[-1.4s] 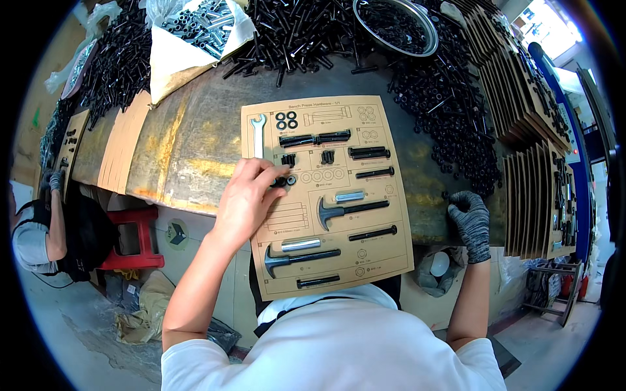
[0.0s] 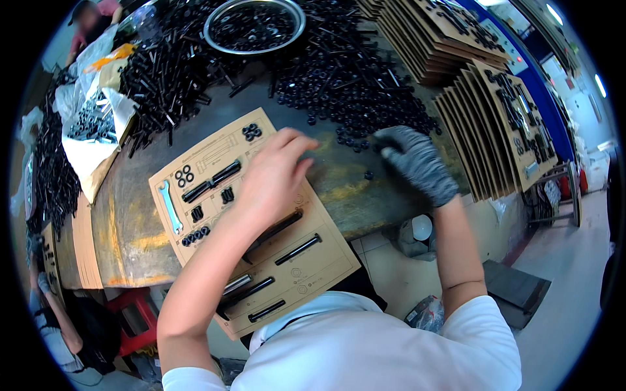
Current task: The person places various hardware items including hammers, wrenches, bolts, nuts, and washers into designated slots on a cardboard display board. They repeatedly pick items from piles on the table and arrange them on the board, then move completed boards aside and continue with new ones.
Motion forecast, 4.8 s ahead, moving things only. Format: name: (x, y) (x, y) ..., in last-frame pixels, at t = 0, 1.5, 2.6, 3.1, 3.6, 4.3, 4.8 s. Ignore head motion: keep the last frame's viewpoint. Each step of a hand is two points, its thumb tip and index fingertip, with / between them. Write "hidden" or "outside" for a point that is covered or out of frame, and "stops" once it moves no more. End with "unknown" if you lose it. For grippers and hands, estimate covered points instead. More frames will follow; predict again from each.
handful of black nuts: (379, 143) (259, 153) (254, 155) stops
black hex nut: hidden (205, 230) (300, 292) stops
pair of black bolts: hidden hidden hidden hidden (120, 113) (124, 190) (138, 243)
left hand: (308, 163)/(311, 148) (213, 239)/(201, 228) (305, 302)/(292, 288) (144, 106)/(148, 96) (113, 111)/(120, 107) (137, 98)/(132, 98) (140, 254)/(135, 249)
right hand: (384, 152)/(380, 135) (264, 158)/(253, 146) (308, 278)/(304, 264) (172, 82)/(185, 79) (170, 55)/(178, 60) (175, 24)/(195, 20) (343, 183)/(351, 170)

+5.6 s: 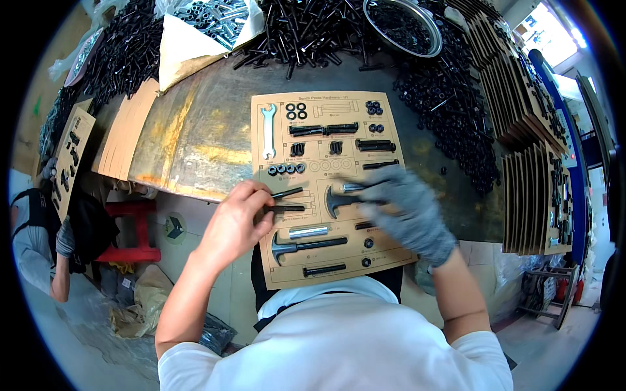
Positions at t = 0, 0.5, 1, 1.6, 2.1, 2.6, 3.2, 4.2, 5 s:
pair of black bolts: (284, 200) (289, 208) (293, 202) (301, 199) stops
pair of black bolts: (354, 182) (290, 195) (295, 191) (302, 187) stops
few dark flat washers: hidden hidden hidden hidden (340, 160) (338, 164) (330, 164) (327, 163) (335, 158)
left hand: (266, 217)/(267, 204) (287, 224)/(280, 196) (284, 225)/(281, 202) (274, 207)/(262, 181) (279, 186)/(279, 177) (315, 184)/(327, 170) (312, 186)/(327, 170) (304, 185)/(316, 170) (313, 84)/(315, 79)
right hand: (365, 209)/(368, 199) (338, 164)/(339, 142) (399, 37)/(403, 33) (404, 26)/(404, 30) (338, 165)/(341, 156) (396, 25)/(400, 19) (373, 65)/(369, 61) (358, 180)/(351, 168) (383, 77)/(379, 69)

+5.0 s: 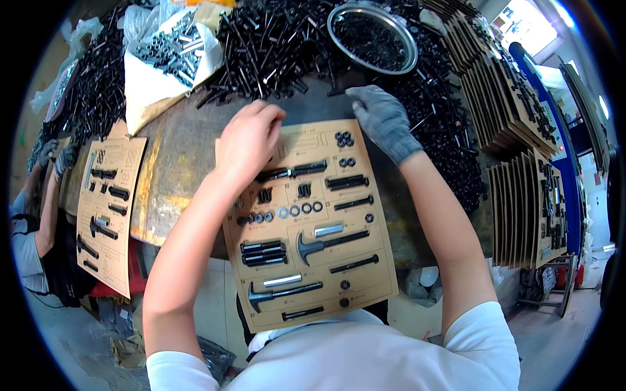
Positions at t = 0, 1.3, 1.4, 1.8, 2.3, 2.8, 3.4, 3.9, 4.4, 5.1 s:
cardboard hardware display board: (305, 223) (305, 223) (305, 223) (305, 223) (305, 223) (306, 224) (320, 225) (486, 200) (542, 192) (537, 210)
black bolts with wide heads: hidden (311, 128) (310, 128) (310, 133) (381, 149) (403, 198) stops
left hand: (277, 122)/(278, 116) (274, 156)/(274, 140) (274, 158)/(273, 142) (281, 159)/(277, 147) (248, 150)/(245, 135) (227, 258)/(222, 240) (207, 237)/(205, 211) (406, 113)/(408, 96) (530, 120)/(531, 118) (543, 153)/(544, 155)
right hand: (353, 103)/(349, 93) (415, 51)/(422, 51) (416, 50)/(423, 51) (344, 105)/(345, 91) (336, 138)/(333, 121) (379, 199)/(379, 185) (402, 212)/(399, 192) (532, 247)/(529, 223) (564, 254)/(565, 242) (553, 269)/(554, 260)

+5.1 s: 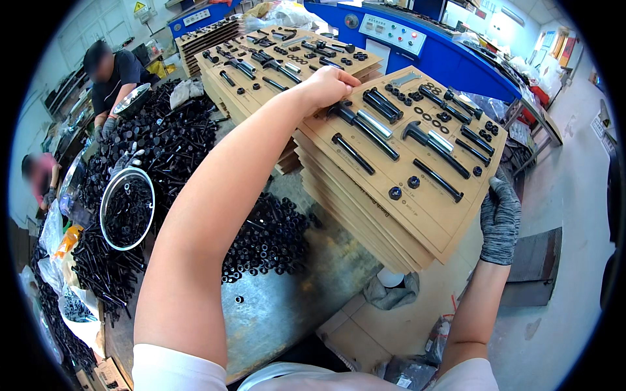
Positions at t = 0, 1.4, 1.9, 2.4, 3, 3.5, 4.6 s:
cardboard hardware display board: hidden (130, 389) outside outside outside (177, 376) (184, 361)
left hand: (350, 90)/(359, 86) outside outside outside outside outside (152, 355)/(142, 348)
right hand: (495, 180)/(490, 164) (212, 370)/(209, 368) outside outside outside (232, 377)/(239, 371) (190, 326)/(202, 322)

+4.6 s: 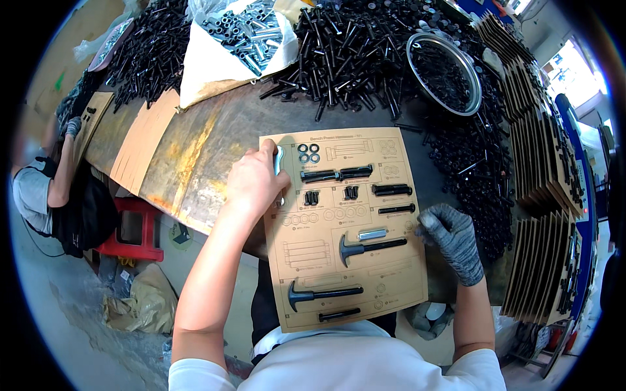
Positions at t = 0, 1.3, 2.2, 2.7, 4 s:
pair of black bolts: hidden hidden hidden (331, 35) (301, 240)
pair of black bolts: hidden hidden hidden (346, 36) (344, 204)
left hand: (279, 173)/(269, 154) (301, 153)/(297, 147) (294, 105)/(293, 99) (322, 51)/(328, 47) (287, 243)/(286, 235)
right hand: (424, 217)/(422, 222) (339, 125)/(342, 120) (345, 103)/(344, 96) (359, 46)/(346, 39) (339, 213)/(336, 192)

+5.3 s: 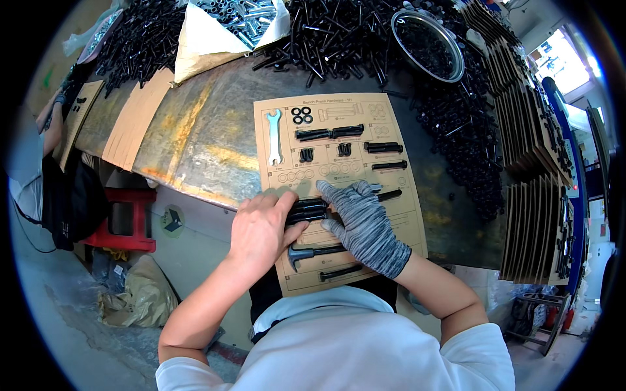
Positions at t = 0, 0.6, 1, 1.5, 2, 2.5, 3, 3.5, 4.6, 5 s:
left hand: (300, 224)/(291, 201) (288, 195)/(271, 178) (274, 131)/(264, 114) (265, 126)/(246, 102) (439, 202)/(447, 185) (425, 201)/(430, 191) (441, 210)/(448, 198) (445, 189)/(443, 185) (445, 209)/(450, 201) (433, 208)/(442, 201)
right hand: (324, 225)/(322, 184) (343, 216)/(342, 185) (393, 197)/(394, 182) (391, 202)/(391, 191) (483, 196)/(488, 198) (433, 205)/(456, 187) (467, 232)/(473, 222) (453, 233)/(462, 226) (459, 228)/(465, 222) (457, 239)/(463, 228)

